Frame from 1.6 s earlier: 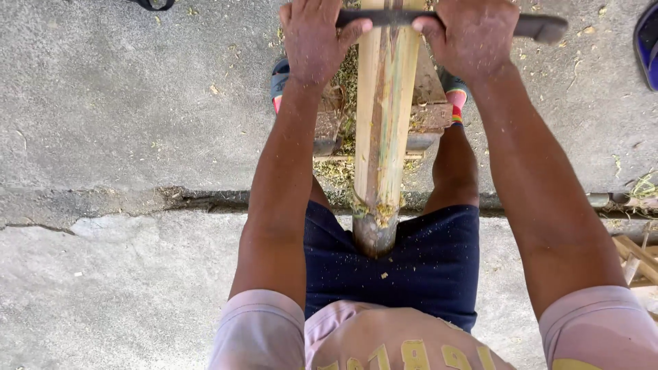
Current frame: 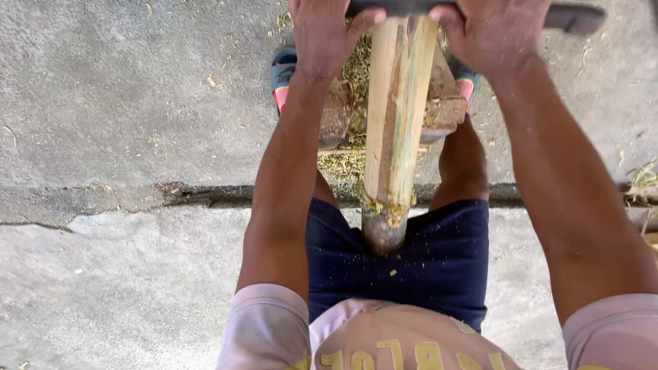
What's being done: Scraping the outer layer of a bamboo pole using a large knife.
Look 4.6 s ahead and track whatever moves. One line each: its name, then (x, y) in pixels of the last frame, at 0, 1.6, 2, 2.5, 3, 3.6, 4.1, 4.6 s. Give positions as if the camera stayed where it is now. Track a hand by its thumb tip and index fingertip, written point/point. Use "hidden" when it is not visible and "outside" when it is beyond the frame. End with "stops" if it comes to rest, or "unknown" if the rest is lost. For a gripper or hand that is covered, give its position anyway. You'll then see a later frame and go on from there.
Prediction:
large dark-bladed knife: (437, 7) (441, 44) (416, 197) (436, 24) outside (414, 197) outside outside
right hand: (447, 13)/(468, 19) (439, 55)/(468, 67) (417, 195)/(442, 202) (443, 35)/(474, 45) outside (414, 198)/(439, 203) outside outside

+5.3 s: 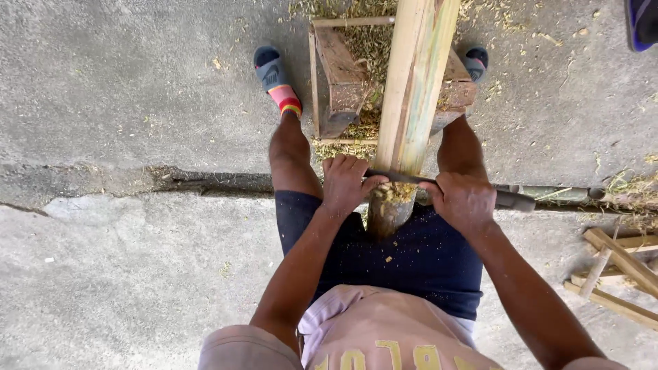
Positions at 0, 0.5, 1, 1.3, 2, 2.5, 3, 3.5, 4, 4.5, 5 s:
large dark-bladed knife: (424, 182) outside outside (446, 80) (459, 23) outside (433, 112) (436, 86) (441, 61) (415, 173) (447, 45)
left hand: (388, 179)/(365, 172) outside unknown
right hand: (423, 182)/(449, 192) outside/(495, 11) outside/(486, 6) (440, 83)/(472, 99) (450, 30)/(486, 43) outside (428, 119)/(459, 129) (433, 92)/(466, 102) (433, 69)/(469, 79) (408, 175)/(433, 180) (436, 55)/(471, 64)

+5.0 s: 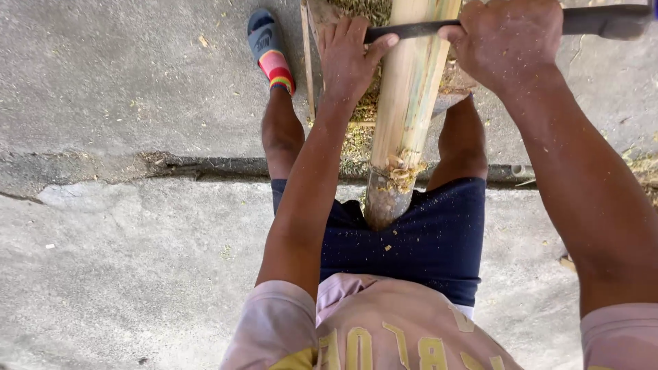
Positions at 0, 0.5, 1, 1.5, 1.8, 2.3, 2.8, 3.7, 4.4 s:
large dark-bladed knife: (458, 27) (423, 176) (433, 99) (446, 8) (414, 175) outside (431, 5) (426, 35) (408, 155)
left hand: (398, 49)/(368, 38) (375, 180)/(350, 176) unknown
right hand: (444, 39)/(485, 48) (415, 182)/(441, 184) unknown

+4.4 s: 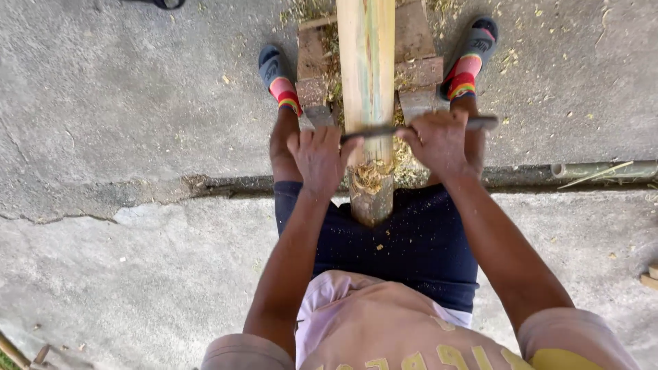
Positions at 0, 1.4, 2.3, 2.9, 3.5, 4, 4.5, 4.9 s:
large dark-bladed knife: (396, 129) (389, 129) (389, 153) (384, 129) (387, 142) (390, 122) (387, 88) outside
left hand: (362, 139)/(337, 140) (355, 134)/(334, 134) (357, 157)/(338, 163) (353, 146)/(331, 146) (355, 145)/(335, 147) (349, 133)/(333, 131) (324, 100)/(313, 90) outside
right hand: (396, 128)/(416, 130) (393, 127)/(411, 129) (391, 147)/(408, 147) (389, 139)/(408, 142) (394, 139)/(408, 140) (393, 123)/(412, 124) (435, 65)/(446, 65) outside

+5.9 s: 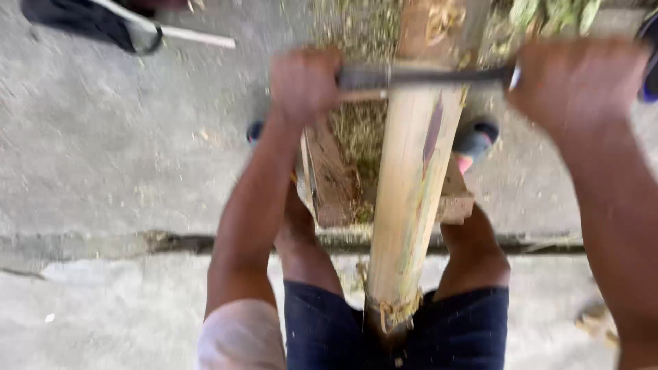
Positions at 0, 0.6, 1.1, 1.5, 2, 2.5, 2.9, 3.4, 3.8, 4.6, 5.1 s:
large dark-bladed knife: (442, 77) (440, 67) (437, 78) (437, 85) (419, 111) (425, 79) (434, 47) (447, 87) (445, 70) (409, 114) (414, 58)
left hand: (343, 57)/(334, 61) (343, 71)/(331, 76) (348, 62)/(333, 68) (341, 79)/(331, 76) (341, 86)/(328, 77) (336, 82)/(325, 79) (342, 57)/(333, 55) (355, 71)/(344, 70) (351, 76)/(342, 77) (337, 93)/(319, 85) (346, 64)/(334, 51)
right hand: (531, 67)/(549, 85) (523, 72)/(541, 95) (510, 94)/(533, 102) (494, 95)/(520, 111) (478, 95)/(495, 104) (493, 78)/(510, 97) (507, 65)/(523, 47) (521, 99)/(554, 104) (542, 78)/(551, 77) (474, 95)/(481, 105) (462, 87)/(468, 93)

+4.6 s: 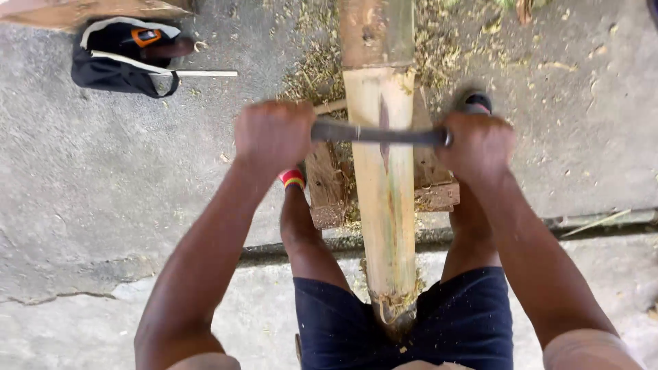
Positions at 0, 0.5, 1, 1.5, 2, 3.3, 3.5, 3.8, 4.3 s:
large dark-bladed knife: (378, 135) (377, 87) (370, 92) (370, 85) (403, 73) (411, 89) (406, 182) (396, 269) (396, 146)
left hand: (311, 124)/(294, 119) (311, 100)/(301, 91) (299, 72)/(295, 69) (307, 81)/(300, 93) unknown
right hand: (441, 112)/(449, 120) (434, 106)/(440, 111) (422, 93)/(428, 100) (405, 109)/(407, 106) (465, 75)/(473, 75) unknown

